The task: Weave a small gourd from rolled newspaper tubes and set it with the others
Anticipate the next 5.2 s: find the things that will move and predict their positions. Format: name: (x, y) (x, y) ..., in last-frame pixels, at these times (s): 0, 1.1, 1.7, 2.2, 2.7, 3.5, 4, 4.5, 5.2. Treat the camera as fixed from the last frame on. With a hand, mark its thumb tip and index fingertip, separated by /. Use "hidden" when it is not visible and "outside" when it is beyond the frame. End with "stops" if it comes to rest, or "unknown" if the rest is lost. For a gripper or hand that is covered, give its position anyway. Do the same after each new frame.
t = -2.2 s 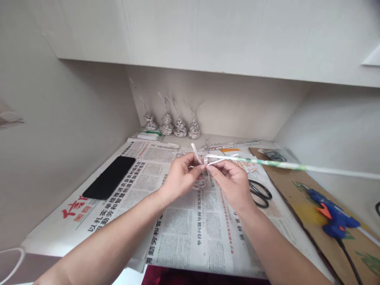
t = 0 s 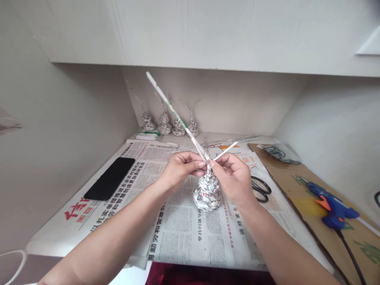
woven newspaper gourd with loose tube ends: (207, 192) (205, 191) (203, 192) (202, 192) (203, 192) (202, 191) (202, 190) (200, 183) (203, 184)
left hand: (208, 163)/(204, 163) (209, 164)/(201, 163) (209, 163)/(202, 163) (210, 165)/(205, 163) (216, 172)/(208, 168) (210, 167)/(204, 167) (203, 165)/(211, 161) (207, 160)/(209, 156) (211, 167)/(211, 161)
right hand: (210, 162)/(215, 165) (208, 166)/(210, 167) (209, 167)/(209, 168) (206, 166)/(212, 149) (210, 162)/(214, 166) (209, 162)/(213, 169) (208, 164)/(209, 164) (213, 161)/(213, 166) (212, 161)/(214, 168)

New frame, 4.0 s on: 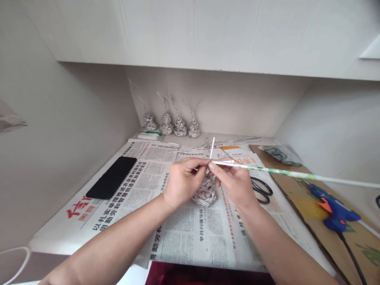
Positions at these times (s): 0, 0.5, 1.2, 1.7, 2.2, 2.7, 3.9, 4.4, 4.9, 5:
woven newspaper gourd with loose tube ends: (205, 191) (203, 184) (206, 184) (206, 184) (206, 186) (201, 183) (192, 184) stops
left hand: (206, 165)/(213, 162) (210, 161)/(211, 156) (214, 168)/(213, 162) (210, 160)/(208, 164) (212, 164)/(209, 163) (209, 160)/(204, 160) (211, 166)/(210, 164) (210, 167)/(206, 165) (208, 161)/(205, 159) (207, 161)/(205, 154)
right hand: (211, 165)/(211, 165) (215, 161)/(215, 166) (215, 162)/(216, 168) (212, 163)/(213, 168) (214, 162)/(214, 166) (212, 165)/(213, 160) (213, 163)/(213, 164) (211, 155)/(212, 160) (210, 160)/(203, 161) (214, 160)/(204, 161)

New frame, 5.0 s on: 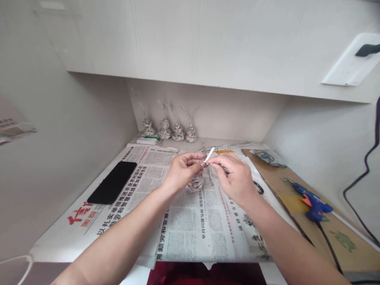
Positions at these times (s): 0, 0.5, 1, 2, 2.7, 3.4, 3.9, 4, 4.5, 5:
woven newspaper gourd with loose tube ends: (195, 182) (199, 183) (194, 177) (192, 162) (193, 169) (194, 168) (182, 162) (182, 163) (176, 165) (200, 171)
left hand: (209, 164)/(206, 158) (208, 160)/(208, 159) (206, 158)/(203, 153) (216, 170)/(215, 163) (202, 156)/(197, 150) (201, 153)/(197, 154) (200, 161)/(209, 156) (200, 162)/(209, 156) (203, 165)/(210, 158) (208, 161)/(208, 158)
right hand: (215, 163)/(207, 164) (218, 161)/(212, 165) (213, 171)/(213, 157) (215, 165)/(218, 172) (203, 158)/(203, 156) (200, 155)/(199, 158) (206, 158)/(206, 161) (206, 157)/(205, 159) (210, 155)/(206, 158) (209, 156)/(210, 163)

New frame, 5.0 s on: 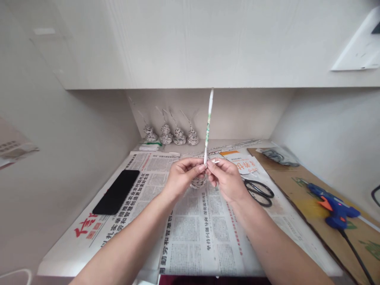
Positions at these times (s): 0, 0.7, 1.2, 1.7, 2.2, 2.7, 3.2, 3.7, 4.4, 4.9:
woven newspaper gourd with loose tube ends: (198, 178) (199, 178) (197, 177) (198, 178) (194, 172) (193, 172) (192, 172) (178, 175) (194, 182) (196, 183)
left hand: (207, 167)/(207, 163) (206, 167)/(204, 162) (200, 160)/(196, 161) (205, 164)/(201, 165) (207, 169)/(208, 163) (205, 168)/(204, 162) (205, 167)/(202, 167) (203, 172)/(208, 168) (208, 169)/(205, 168) (208, 172)/(204, 168)

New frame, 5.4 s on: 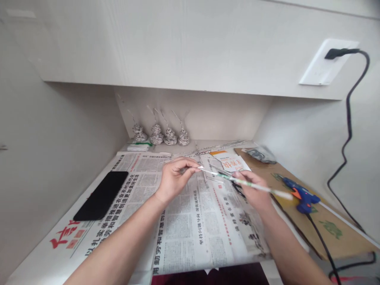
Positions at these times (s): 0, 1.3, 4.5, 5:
woven newspaper gourd with loose tube ends: (184, 170) (196, 189) (204, 196) (205, 195)
blue hot glue gun: (303, 196) (309, 210) (312, 191) (318, 195)
left hand: (200, 169)/(200, 169) (210, 180)/(209, 178) (213, 188)/(213, 183) (212, 186)/(210, 181)
right hand: (235, 174)/(234, 177) (294, 217)/(293, 219) (295, 197)/(296, 200) (308, 193)/(305, 201)

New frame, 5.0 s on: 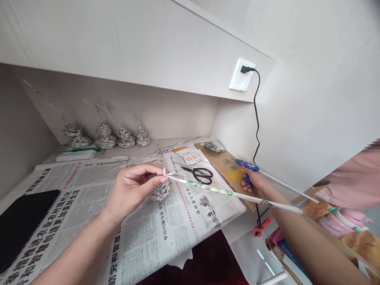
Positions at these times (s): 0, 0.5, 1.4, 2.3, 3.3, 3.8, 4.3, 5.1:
woven newspaper gourd with loose tube ends: (161, 188) (158, 191) (145, 178) (153, 178) (152, 179) (152, 179) (151, 178) (149, 180)
blue hot glue gun: (248, 169) (239, 170) (229, 165) stops
left hand: (167, 179)/(166, 174) (168, 178)/(167, 174) (158, 168)/(156, 165) (161, 167)/(159, 166) (163, 170)/(162, 167) (162, 169)/(160, 167) (163, 170)/(163, 168) (155, 162)/(154, 161)
right hand: (244, 169)/(243, 175) (240, 165)/(246, 176) (161, 166)/(161, 165) (167, 166)/(168, 161) (167, 167)/(169, 167) (171, 163)/(169, 162) (165, 167)/(168, 167) (170, 163)/(169, 153)

